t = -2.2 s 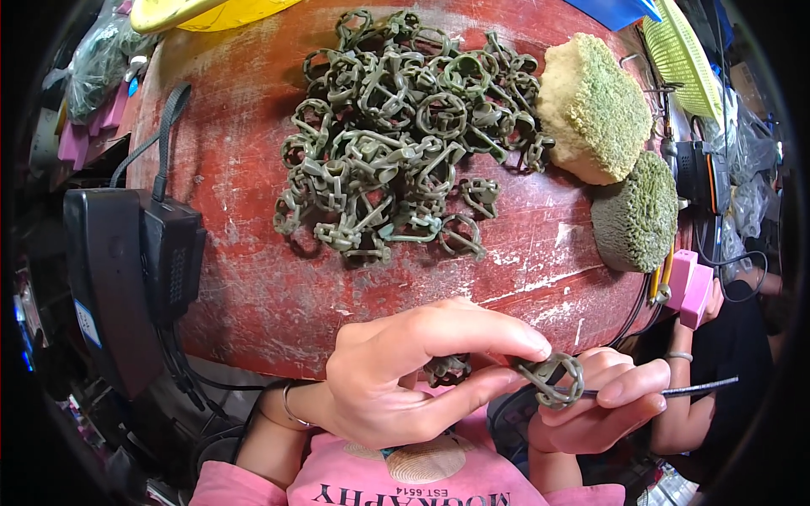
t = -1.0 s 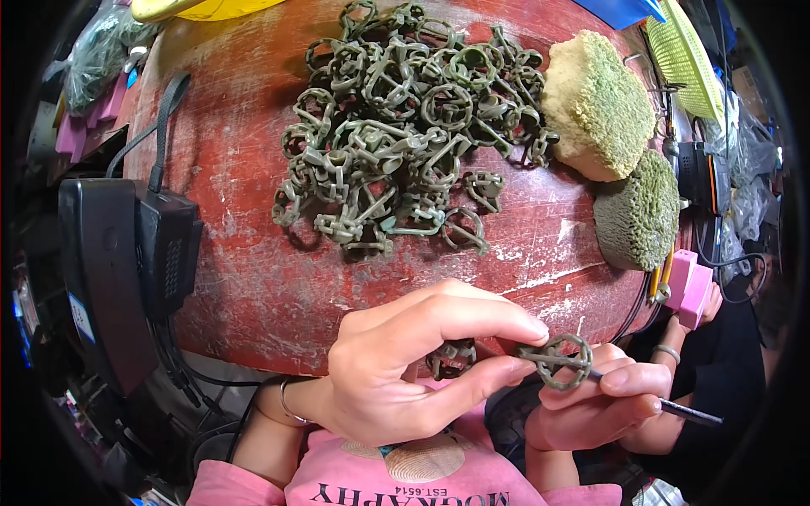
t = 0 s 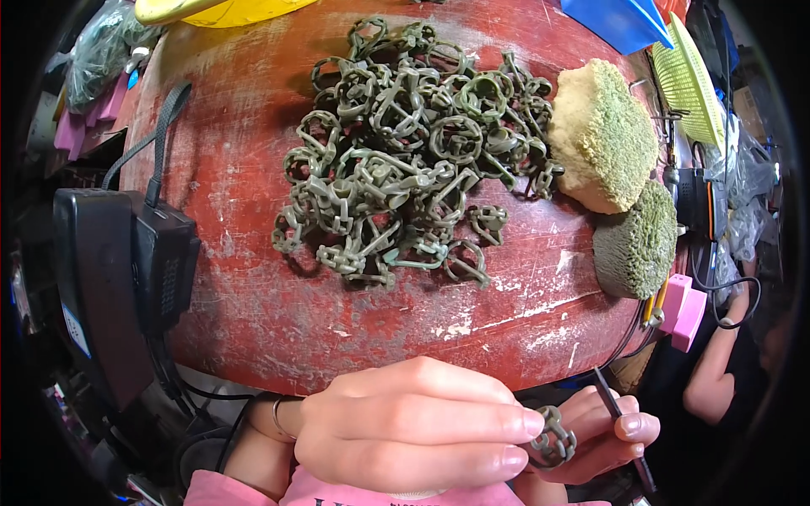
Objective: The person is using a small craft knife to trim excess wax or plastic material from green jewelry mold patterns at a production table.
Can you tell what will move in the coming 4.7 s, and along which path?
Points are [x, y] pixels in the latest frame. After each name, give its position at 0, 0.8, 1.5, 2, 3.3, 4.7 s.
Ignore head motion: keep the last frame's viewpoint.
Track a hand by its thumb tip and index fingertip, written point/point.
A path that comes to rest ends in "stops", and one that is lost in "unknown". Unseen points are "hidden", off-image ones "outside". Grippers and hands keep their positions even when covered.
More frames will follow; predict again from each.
black craft knife: [625, 430] [596, 394] [603, 400] [608, 428] [613, 417] [583, 391]
green wax ring pattern: [549, 439] [560, 399] [524, 378] [521, 374] [517, 364] [545, 384]
left hand: [520, 451]/[497, 452] [519, 418]/[519, 411] [510, 419]/[501, 380] [515, 420]/[498, 381] [518, 414]/[495, 372] [532, 425]/[522, 391]
right hand: [640, 453]/[609, 427] [541, 420]/[577, 385] [585, 398]/[594, 351] [591, 437]/[581, 390] [595, 420]/[585, 385] [547, 393]/[551, 345]

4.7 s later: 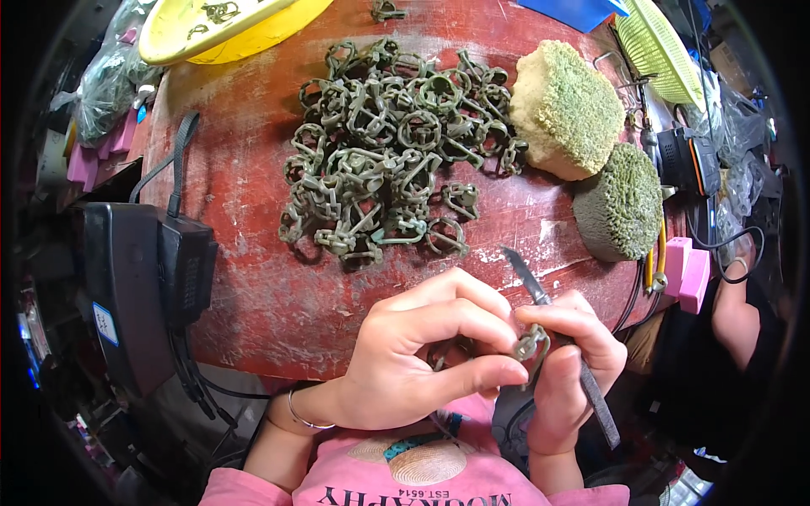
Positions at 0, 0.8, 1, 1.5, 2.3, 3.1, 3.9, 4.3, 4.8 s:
black craft knife: [570, 348] [559, 361] [559, 358] [556, 348] [568, 345] [558, 344] [561, 351] stops
bunch of green wax rings: [445, 354] [427, 351] [426, 365] hidden hidden [434, 347] [430, 349] [428, 350] [428, 357]
left hand: [520, 384]/[507, 350] [487, 342]/[493, 323] [490, 354]/[505, 323] [487, 353]/[498, 346] [486, 371]/[506, 369] [490, 339]/[493, 309] [482, 357]/[508, 359] [493, 338]/[485, 309] [493, 351]/[494, 326]
right hand: [532, 352]/[531, 305] [502, 370]/[531, 338] [501, 368]/[528, 335] [503, 359]/[524, 326] [520, 362]/[537, 328] [501, 354]/[524, 326] [507, 369]/[524, 336] [509, 375]/[524, 348] [514, 363]/[525, 345]

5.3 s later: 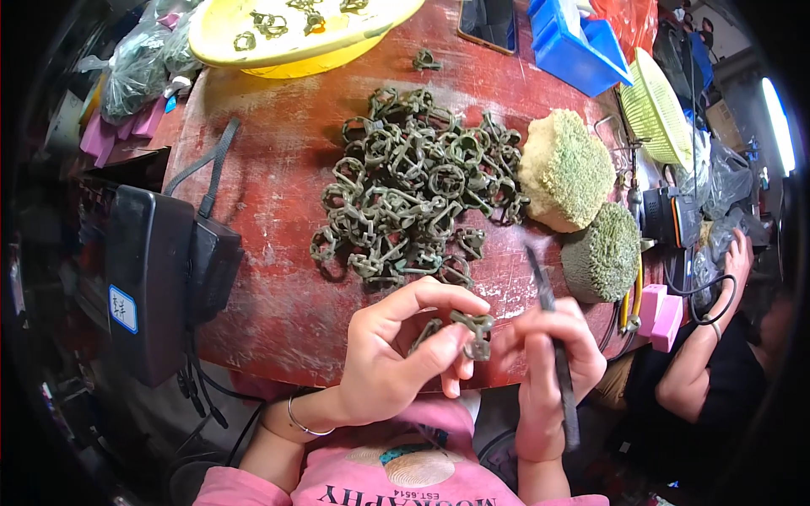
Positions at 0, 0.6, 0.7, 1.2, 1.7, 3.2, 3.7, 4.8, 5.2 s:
black craft knife: [557, 344] [543, 337] [546, 358] [534, 369] [534, 365] [601, 377] [614, 369] [616, 366] [622, 367]
green wax ring pattern: [421, 258] [500, 297] [499, 331] [499, 350] [501, 350] [524, 360] [522, 364] stops
bunch of green wax rings: [428, 336] [415, 327] [423, 332] [423, 357] [425, 361] [432, 366] [430, 372] [440, 378] [441, 377]
left hand: [459, 335]/[479, 308] [462, 326]/[466, 300] [471, 329]/[475, 294] [478, 356]/[478, 331] [479, 359]/[483, 336] [490, 368]/[489, 344] [491, 371]/[497, 349] [496, 372]/[501, 353] [497, 373]/[503, 354]
right hand: [525, 331]/[523, 321] [494, 316]/[513, 304] [495, 350]/[511, 335] [479, 377]/[501, 355] [482, 369]/[503, 346] [629, 395]/[597, 340] [667, 370]/[602, 359] [651, 361]/[594, 360] [649, 369]/[591, 366]

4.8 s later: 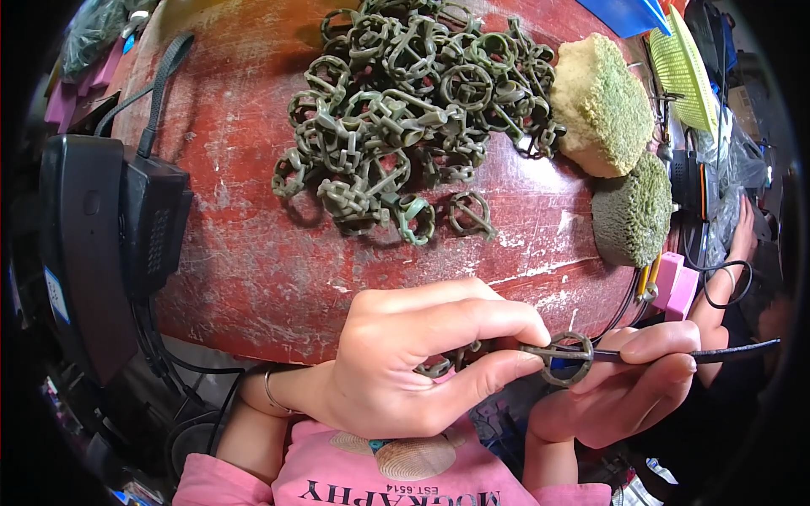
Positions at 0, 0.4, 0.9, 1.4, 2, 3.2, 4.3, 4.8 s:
black craft knife: [664, 357] [665, 356] [669, 358] [656, 362] [650, 373] [654, 363] [653, 374] [652, 393]
green wax ring pattern: [564, 359] [564, 358] [563, 359] [565, 355] [576, 352] [572, 374] [572, 370] [573, 354]
left hand: [522, 355]/[532, 331] [524, 356]/[534, 331] [524, 355]/[534, 331] [522, 355]/[534, 330] [526, 368]/[541, 340] [526, 384]/[542, 365] [527, 378]/[544, 356] [533, 365]/[540, 338]
right hand: [706, 359]/[635, 344] [696, 364]/[627, 349] [699, 359]/[634, 343] [685, 354]/[641, 329] [682, 362]/[690, 294] [677, 367]/[627, 362] [672, 395]/[649, 322] [673, 410]/[626, 379]

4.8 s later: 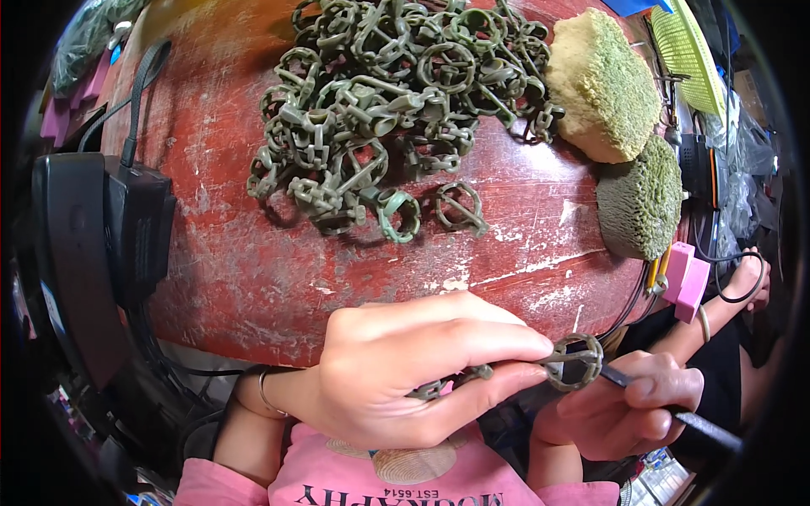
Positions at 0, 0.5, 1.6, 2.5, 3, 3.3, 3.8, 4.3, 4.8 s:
black craft knife: [658, 405] [638, 422] [638, 417] [644, 399] [635, 414] [631, 414] [634, 403] [645, 407] [659, 371]
green wax ring pattern: [573, 362] [575, 361] [572, 363] [569, 381] [564, 381] [567, 397] [562, 387] [578, 371] [575, 372]
left hand: [529, 373]/[536, 345] [528, 372]/[541, 344] [524, 367]/[541, 342] [524, 370]/[545, 350] [527, 374]/[546, 348] [532, 378]/[550, 358] [529, 375]/[546, 353] [532, 390]/[547, 364] [530, 389]/[542, 364]
right hand: [680, 426]/[632, 389] [625, 461]/[611, 393] [643, 453]/[614, 408] [636, 423]/[610, 421] [638, 437]/[592, 417] [628, 448]/[594, 424] [649, 423]/[610, 417] [651, 428]/[628, 396] [650, 403]/[646, 356]

